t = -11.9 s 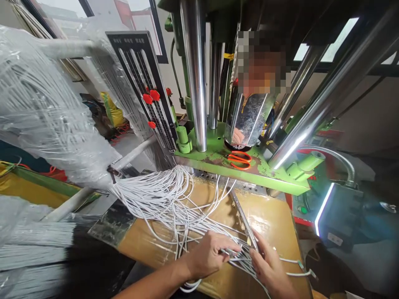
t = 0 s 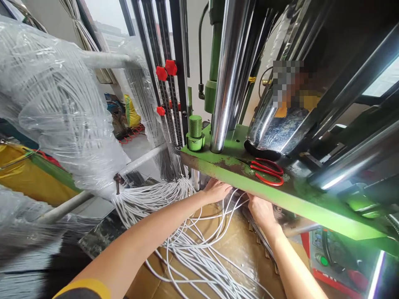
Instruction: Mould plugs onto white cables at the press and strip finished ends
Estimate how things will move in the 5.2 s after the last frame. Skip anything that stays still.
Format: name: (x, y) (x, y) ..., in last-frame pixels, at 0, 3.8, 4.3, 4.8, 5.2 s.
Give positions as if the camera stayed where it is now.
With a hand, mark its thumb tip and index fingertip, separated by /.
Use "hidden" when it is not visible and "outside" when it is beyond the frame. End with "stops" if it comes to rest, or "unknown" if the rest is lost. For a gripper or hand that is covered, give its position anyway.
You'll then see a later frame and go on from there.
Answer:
small bunch of white cables: (231, 202) (226, 218) stops
small bunch of white cables: hidden (220, 248) outside outside outside
left hand: (230, 187)/(230, 191) (221, 252)/(213, 257) outside outside outside
right hand: (255, 198)/(245, 190) outside unknown

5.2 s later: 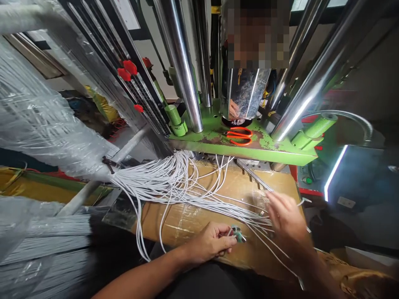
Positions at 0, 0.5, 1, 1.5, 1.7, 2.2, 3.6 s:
long metal plug-holder bar: (257, 179) (255, 189) (249, 193) (242, 197) (241, 197) (242, 200) (243, 200)
small bunch of white cables: (229, 235) (228, 227) (238, 232) (239, 232) (238, 229) (233, 223) (230, 212)
left hand: (241, 243)/(234, 249) (232, 229)/(238, 229) (240, 233)/(249, 233) (235, 233)/(247, 232) (234, 231)/(245, 230) (237, 225)/(241, 225) (234, 209)/(240, 210)

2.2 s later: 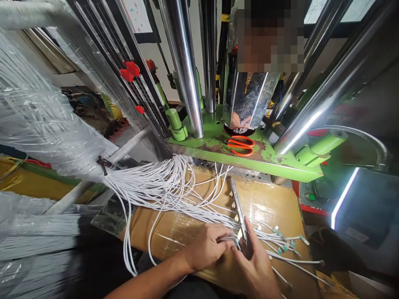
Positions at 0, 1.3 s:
small bunch of white cables: (228, 238) (225, 226)
left hand: (232, 240)/(237, 241) (230, 222)/(236, 224)

